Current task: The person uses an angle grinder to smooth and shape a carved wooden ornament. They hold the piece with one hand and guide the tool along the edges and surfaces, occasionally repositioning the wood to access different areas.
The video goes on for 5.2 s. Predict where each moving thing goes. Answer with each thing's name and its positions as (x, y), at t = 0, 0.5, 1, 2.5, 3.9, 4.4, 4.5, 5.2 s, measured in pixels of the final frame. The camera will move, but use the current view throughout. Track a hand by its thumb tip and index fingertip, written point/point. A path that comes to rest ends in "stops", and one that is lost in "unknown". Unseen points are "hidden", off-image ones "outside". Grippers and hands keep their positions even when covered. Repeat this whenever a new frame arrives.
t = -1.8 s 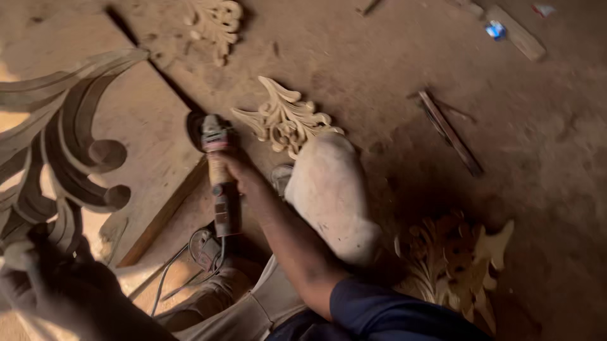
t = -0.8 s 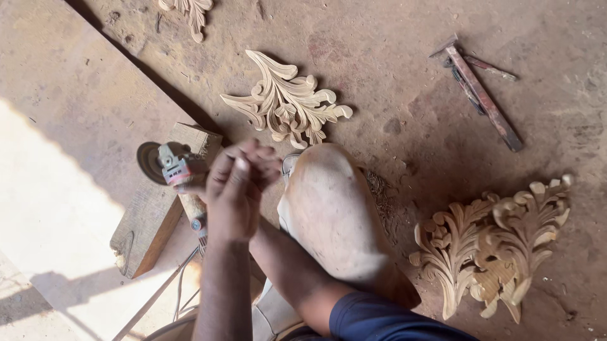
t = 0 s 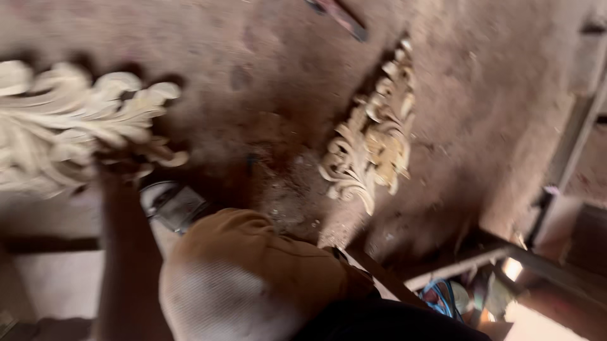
corded angle grinder: (134, 264) (177, 221) (190, 249) (224, 258) (208, 261) (213, 252) (210, 257) (215, 250)
carved wooden leaf ornament: (71, 118) (306, 64) (300, 78) (166, 252) (156, 255) stops
left hand: (282, 121)/(256, 131) (298, 96)/(269, 100) (301, 119)/(295, 118) (141, 307)/(130, 301) (135, 291)/(130, 295) (137, 290)/(129, 297) (139, 290)/(129, 296) (143, 290)/(131, 293)
right hand: (227, 261)/(225, 254) (201, 249)/(199, 244) (184, 255)/(184, 251) (204, 258)/(204, 241) (190, 271)/(200, 236) (197, 262)/(208, 226) (193, 267)/(203, 230) (203, 262)/(213, 224)

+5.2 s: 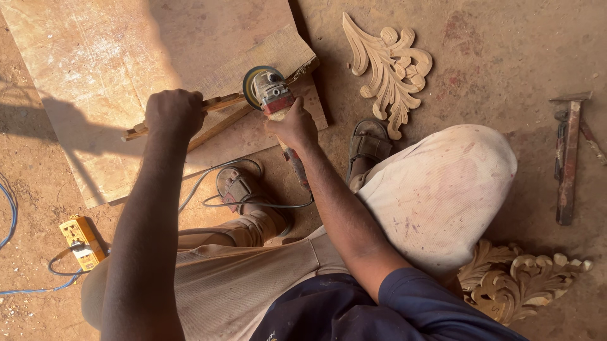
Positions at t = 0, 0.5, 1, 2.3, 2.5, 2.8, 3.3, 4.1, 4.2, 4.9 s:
corded angle grinder: (283, 124) (295, 125) (316, 129) (300, 142) (295, 141) (301, 138) (290, 135) (298, 139) (299, 140) (287, 133)
carved wooden leaf ornament: (188, 113) (191, 114) (195, 119) (200, 119) (197, 118) (187, 126) (193, 130) (192, 128) (192, 126) (197, 82)
left hand: (206, 113)/(192, 110) (208, 115)/(196, 111) (211, 118)/(204, 114) (217, 107)/(218, 110) (217, 106)/(217, 109) (203, 121)/(189, 95) (209, 110)/(213, 110) (210, 114)/(214, 115) (206, 112)/(210, 112) (186, 104)/(184, 102)
right hand: (269, 126)/(294, 103) (282, 126)/(311, 100) (302, 123)/(328, 107) (282, 139)/(301, 108) (279, 140)/(300, 107) (283, 134)/(300, 111) (276, 141)/(302, 107) (281, 135)/(298, 107) (281, 133)/(294, 107) (268, 129)/(269, 99)

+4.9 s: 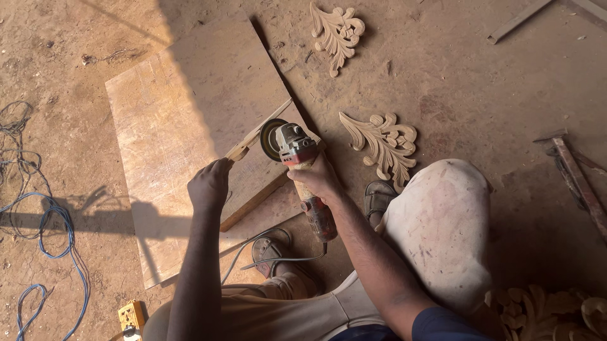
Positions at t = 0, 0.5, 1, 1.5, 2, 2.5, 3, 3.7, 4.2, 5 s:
carved wooden leaf ornament: (239, 149) (232, 135) (225, 184) (228, 177) (228, 165) (200, 180) (206, 176) stops
left hand: (230, 164)/(228, 163) (226, 156)/(221, 153) (229, 170)/(226, 175) (234, 172)/(235, 172) (227, 175)/(212, 166) (202, 179)/(212, 170) (203, 177)/(220, 168) (211, 174)/(227, 167) (206, 173)/(220, 167) (212, 175)/(214, 177)
right hand: (290, 175)/(290, 155) (289, 174)/(288, 152) (292, 174)/(298, 153) (284, 188)/(287, 169) (303, 172)/(305, 160) (296, 175)/(300, 160) (292, 181)/(309, 158) (293, 181)/(310, 159) (290, 184)/(304, 160) (287, 179)/(306, 148)

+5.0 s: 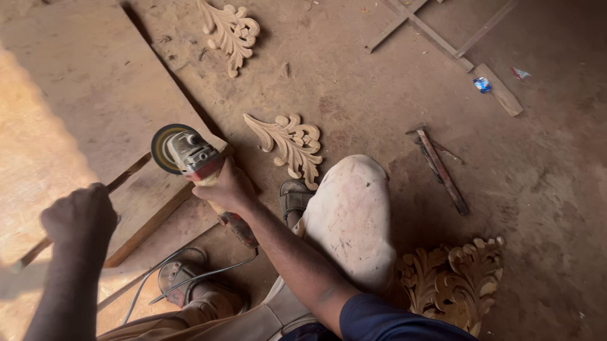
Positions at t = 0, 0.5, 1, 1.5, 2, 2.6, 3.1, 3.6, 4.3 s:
corded angle grinder: (211, 185) (221, 186) (219, 187) (224, 187) (228, 182) (219, 188) (217, 190) (218, 192) (232, 177)
carved wooden leaf ornament: (95, 201) (124, 199) (121, 197) (112, 186) (118, 159) (104, 146) (96, 137) (90, 127) (100, 186)
left hand: (97, 197)/(101, 199) (138, 196)/(140, 196) (142, 199)/(139, 200) (130, 193)/(125, 190) (107, 188)/(114, 174) (95, 185)/(98, 169) (88, 185)/(91, 167) (76, 185)/(82, 168) (86, 191)/(86, 199)
right hand: (198, 190)/(216, 155) (203, 192)/(223, 160) (200, 195)/(223, 159) (206, 187)/(217, 159) (215, 175)/(214, 162) (203, 185)/(197, 161) (205, 190)/(197, 166) (213, 186)/(203, 173) (224, 168)/(221, 160)

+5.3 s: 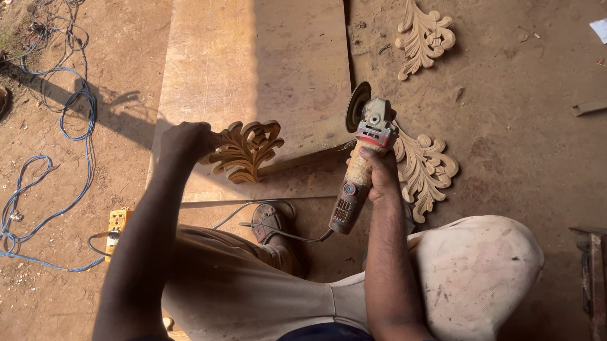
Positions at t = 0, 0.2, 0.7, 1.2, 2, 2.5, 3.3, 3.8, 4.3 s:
corded angle grinder: (361, 164) (354, 167) (349, 178) (333, 185) stops
carved wooden leaf ornament: (242, 149) (242, 147) (275, 141) (284, 142) (294, 145) (292, 146) (288, 147) stops
left hand: (220, 139)/(208, 139) (228, 125)/(218, 131) (276, 125)/(274, 127) (290, 130)/(283, 129) (296, 137)/(295, 134) (298, 136)/(298, 135) (293, 135)/(283, 133) stops
right hand: (362, 151)/(365, 140) (347, 156)/(354, 139) (335, 172)/(353, 155) (323, 182)/(347, 160) (322, 183)/(346, 162) (323, 183)/(352, 161) (324, 181)/(343, 164) (324, 179)/(324, 167) (320, 180)/(334, 161)

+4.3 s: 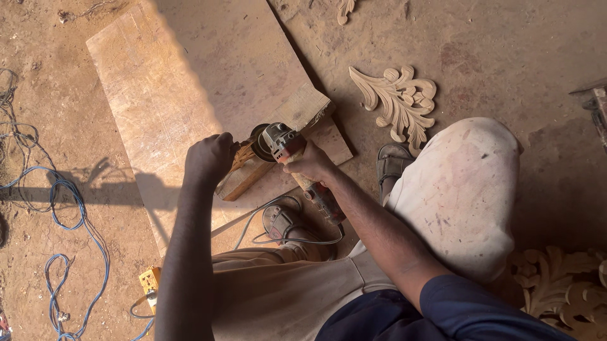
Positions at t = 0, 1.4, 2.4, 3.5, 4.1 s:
corded angle grinder: (299, 170) (293, 153) (299, 159) (293, 156) (295, 152)
carved wooden leaf ornament: (237, 157) (227, 152) (228, 154) (212, 111) (222, 139)
left hand: (238, 145)/(229, 149) (226, 151)/(230, 149) (232, 155)/(234, 154) (205, 137)/(204, 136) (223, 148)/(225, 147)
right hand: (287, 171)/(294, 146) (282, 162)/(301, 128) (284, 160)/(300, 122) (282, 153)/(277, 132) (280, 156)/(299, 123)

